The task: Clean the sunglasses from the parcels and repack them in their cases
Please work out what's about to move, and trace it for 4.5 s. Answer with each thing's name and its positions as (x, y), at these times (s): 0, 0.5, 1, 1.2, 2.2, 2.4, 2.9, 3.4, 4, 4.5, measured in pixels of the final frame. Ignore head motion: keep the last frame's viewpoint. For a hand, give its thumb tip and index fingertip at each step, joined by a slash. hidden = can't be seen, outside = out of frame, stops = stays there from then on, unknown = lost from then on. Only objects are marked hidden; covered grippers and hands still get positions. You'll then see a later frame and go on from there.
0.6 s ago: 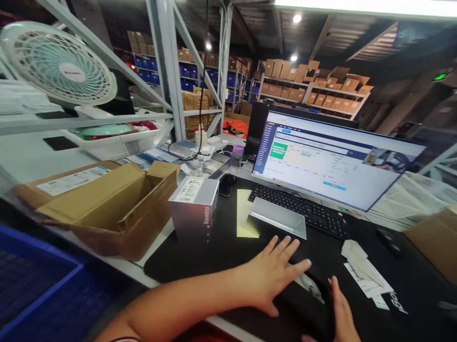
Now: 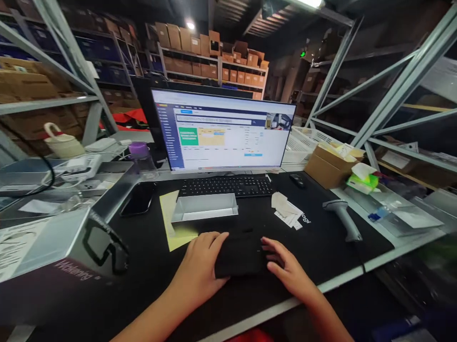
black zippered glasses case: (241, 256) (234, 265) (235, 265) (233, 263) (205, 258) (232, 273) (247, 262) (230, 238) stops
left hand: (218, 271)/(228, 236) (213, 275)/(227, 241) (211, 280)/(230, 242) (211, 283)/(231, 242) (224, 292)/(198, 244) (220, 300)/(216, 238) (239, 293)/(249, 239) (194, 225)/(195, 227) (197, 191)/(204, 187) (202, 199)/(206, 190)
right hand: (263, 265)/(259, 242) (261, 265)/(256, 260) (268, 259)/(260, 263) (265, 261)/(264, 268) (224, 287)/(229, 306) (251, 237)/(258, 258) (272, 217)/(270, 219) (295, 183)/(298, 176) (291, 181)/(291, 177) (289, 181)/(290, 177)

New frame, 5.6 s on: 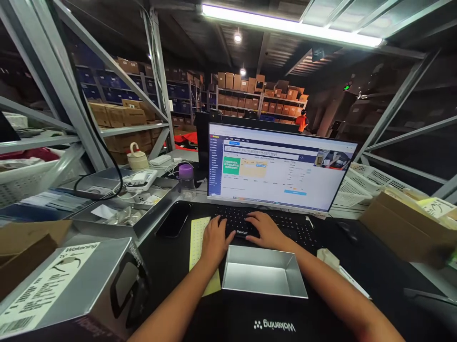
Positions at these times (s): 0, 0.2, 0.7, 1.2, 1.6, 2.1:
left hand: (230, 230)/(225, 220) (227, 228)/(216, 217) (230, 230)/(222, 223) (229, 228)/(224, 216) stops
right hand: (247, 237)/(246, 222) (241, 238)/(243, 222) (245, 231)/(246, 223) (258, 219)/(252, 213) (256, 228)/(256, 212) (342, 232)/(344, 225)

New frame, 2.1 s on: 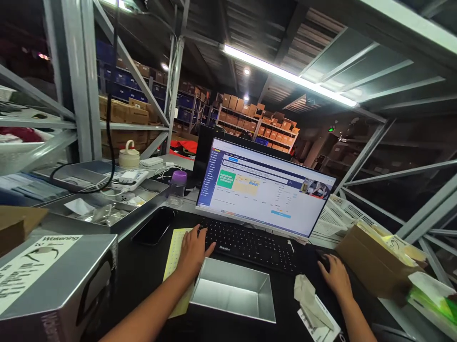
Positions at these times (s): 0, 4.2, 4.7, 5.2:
black computer mouse: (323, 261) (329, 261) (333, 256) (325, 257)

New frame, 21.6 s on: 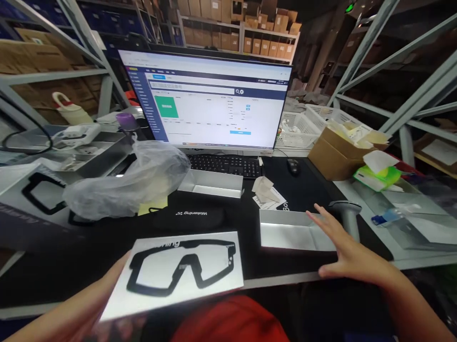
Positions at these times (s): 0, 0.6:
silver inner box tray: (296, 231) (273, 259)
right hand: (317, 258)/(308, 214) (304, 283)/(284, 232)

